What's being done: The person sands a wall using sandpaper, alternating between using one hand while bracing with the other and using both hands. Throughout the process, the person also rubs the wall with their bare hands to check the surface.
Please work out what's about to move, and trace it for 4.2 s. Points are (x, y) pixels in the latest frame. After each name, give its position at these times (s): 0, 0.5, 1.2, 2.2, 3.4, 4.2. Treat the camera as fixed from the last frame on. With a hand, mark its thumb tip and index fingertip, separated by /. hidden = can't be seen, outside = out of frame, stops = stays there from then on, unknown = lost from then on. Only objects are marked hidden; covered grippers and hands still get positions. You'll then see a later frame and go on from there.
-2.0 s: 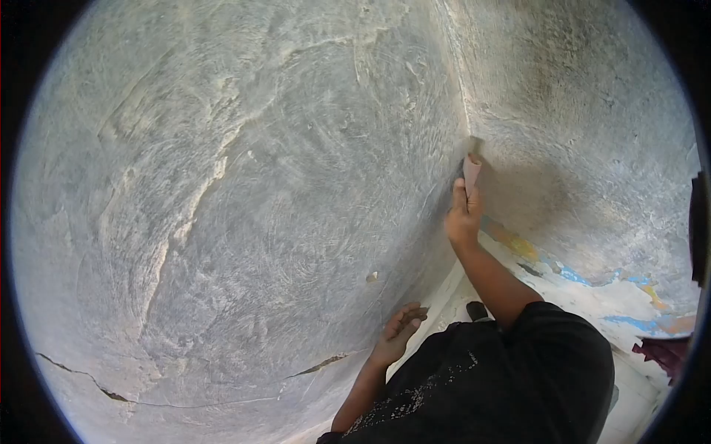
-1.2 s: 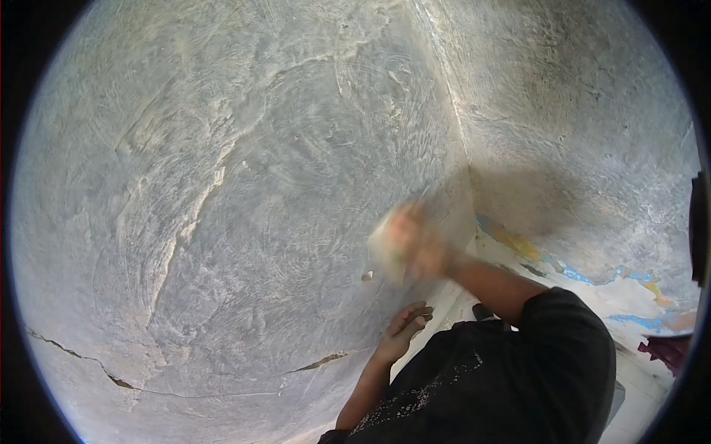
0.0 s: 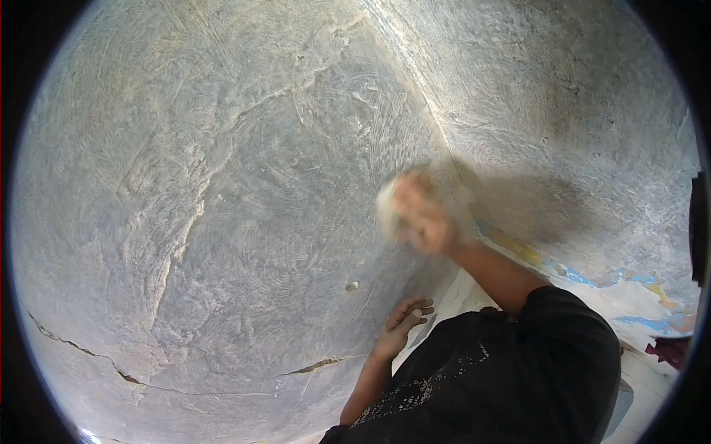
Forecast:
folded sandpaper sheet: (396, 208) (382, 188) (371, 186) (298, 365) (343, 278) (368, 199)
left hand: (417, 311)/(424, 298) (415, 305)/(419, 290) (382, 340)/(388, 322) (353, 390)/(356, 368) (402, 330)/(408, 314) (416, 292)/(415, 276)
right hand: (402, 229)/(390, 208) (394, 210)/(383, 186) (365, 220)/(365, 182) (316, 360)/(293, 357) (362, 291)/(337, 279) (382, 230)/(362, 203)

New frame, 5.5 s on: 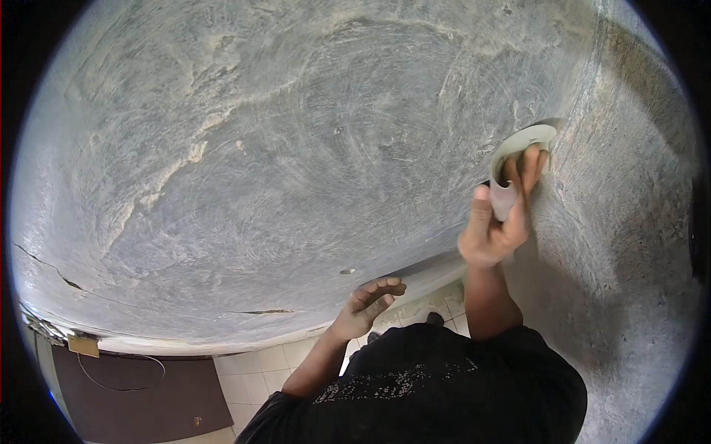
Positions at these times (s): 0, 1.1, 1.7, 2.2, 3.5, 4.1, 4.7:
folded sandpaper sheet: (513, 163) (344, 258) (252, 288) (174, 276) (60, 249) (125, 288) (139, 278)
left hand: (391, 298)/(400, 282) (344, 314)/(351, 294) (182, 371)/(169, 358) (146, 324)/(122, 312) (150, 331)/(127, 319) (155, 334)/(134, 320) (149, 338)/(114, 315)
right hand: (468, 211)/(475, 178) (366, 272)/(339, 263) (268, 304)/(246, 277) (201, 298)/(167, 286) (125, 281)/(76, 258) (156, 308)/(110, 285) (173, 302)/(132, 281)

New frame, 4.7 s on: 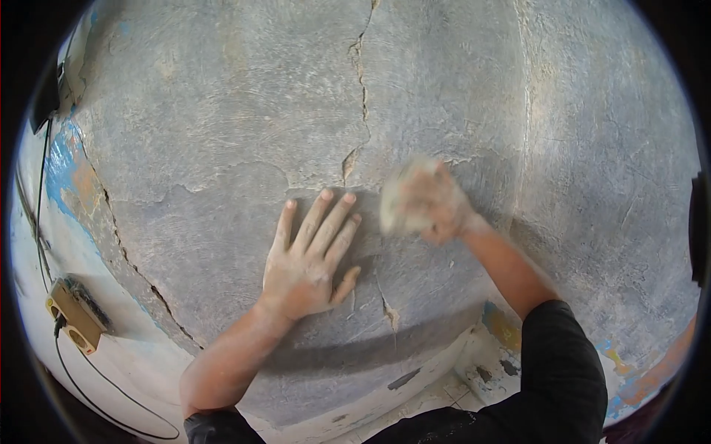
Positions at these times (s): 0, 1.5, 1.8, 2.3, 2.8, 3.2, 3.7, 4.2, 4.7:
folded sandpaper sheet: (407, 198) (471, 78) (434, 199) (423, 216) (413, 209) (406, 226) (419, 198) (427, 182) (440, 154)
left hand: (353, 270)/(354, 220) (380, 181)/(362, 127) (379, 183)/(362, 129) (378, 203)/(352, 149) (367, 222)/(348, 175) (364, 224)/(346, 178) stops
right hand: (421, 219)/(403, 196) (463, 117)/(456, 94) (445, 194)/(428, 188) (437, 215)/(420, 217) (428, 214)/(411, 209) (423, 228)/(401, 226) (437, 214)/(418, 199) (441, 206)/(423, 188) (439, 208)/(423, 196)

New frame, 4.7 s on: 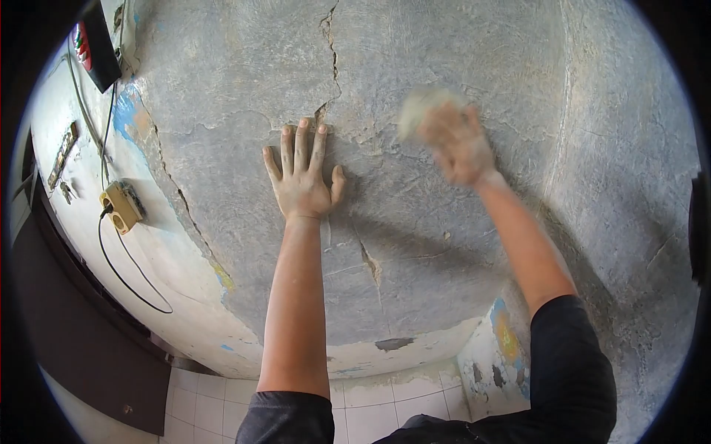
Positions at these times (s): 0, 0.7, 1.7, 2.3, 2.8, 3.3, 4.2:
folded sandpaper sheet: (430, 115) (413, 137) (397, 176) (436, 90) (448, 66) (450, 57) (443, 68)
left hand: (335, 167)/(321, 125) (351, 177)/(319, 133) (346, 178)/(320, 135) (337, 174)/(320, 136) stops
right hand: (425, 170)/(403, 153) (420, 165)/(409, 138) (412, 184)/(393, 164) (436, 134)/(419, 108) (425, 129)/(406, 106) (442, 97)/(435, 62) (418, 127)/(410, 98)

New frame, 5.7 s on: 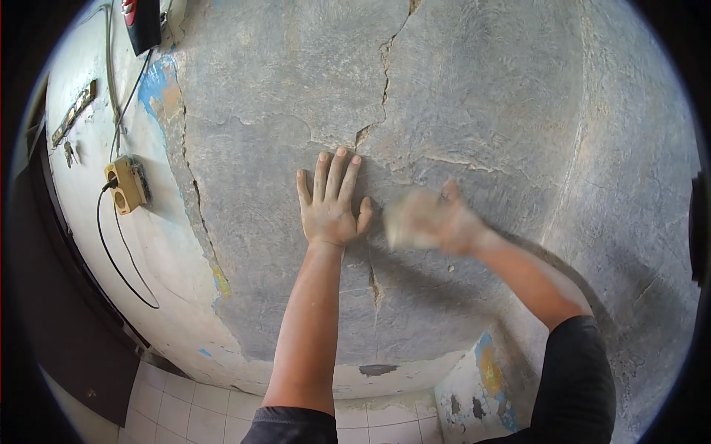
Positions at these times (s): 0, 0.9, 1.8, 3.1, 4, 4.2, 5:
folded sandpaper sheet: (413, 220) (409, 224) (409, 244) (409, 243) (409, 226) (455, 133) (476, 139)
right hand: (440, 215)/(412, 204) (434, 217)/(405, 209) (443, 229)/(402, 234) (431, 230)/(402, 227) (433, 227)/(406, 223) (445, 175)/(435, 151) (461, 179)/(449, 158)

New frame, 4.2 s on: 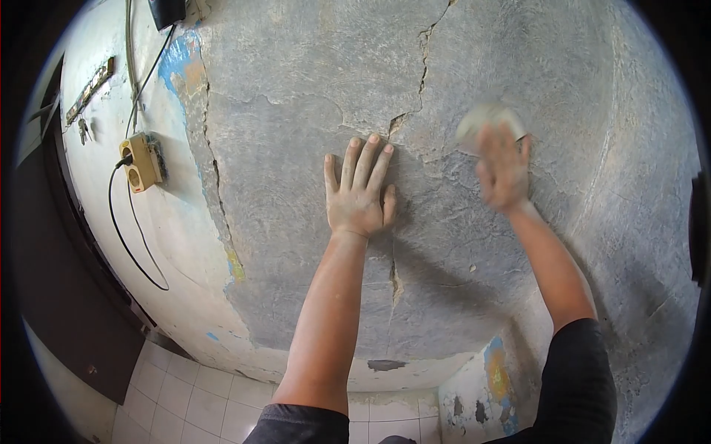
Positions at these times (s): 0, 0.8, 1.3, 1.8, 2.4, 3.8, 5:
folded sandpaper sheet: (490, 130) (510, 138) (467, 158) (423, 222) (451, 122) (502, 232) (498, 252)
left hand: (388, 189)/(387, 147) (397, 194)/(382, 151) (386, 240)/(367, 199) (382, 287)/(367, 254) (347, 267)/(337, 226) (441, 278)/(442, 239) (453, 304)/(453, 266)
right hand: (477, 172)/(470, 146) (493, 177)/(483, 155) (478, 174)/(467, 156) (452, 209)/(433, 195) (429, 187)/(418, 160) (493, 249)/(506, 230) (489, 269)/(501, 250)

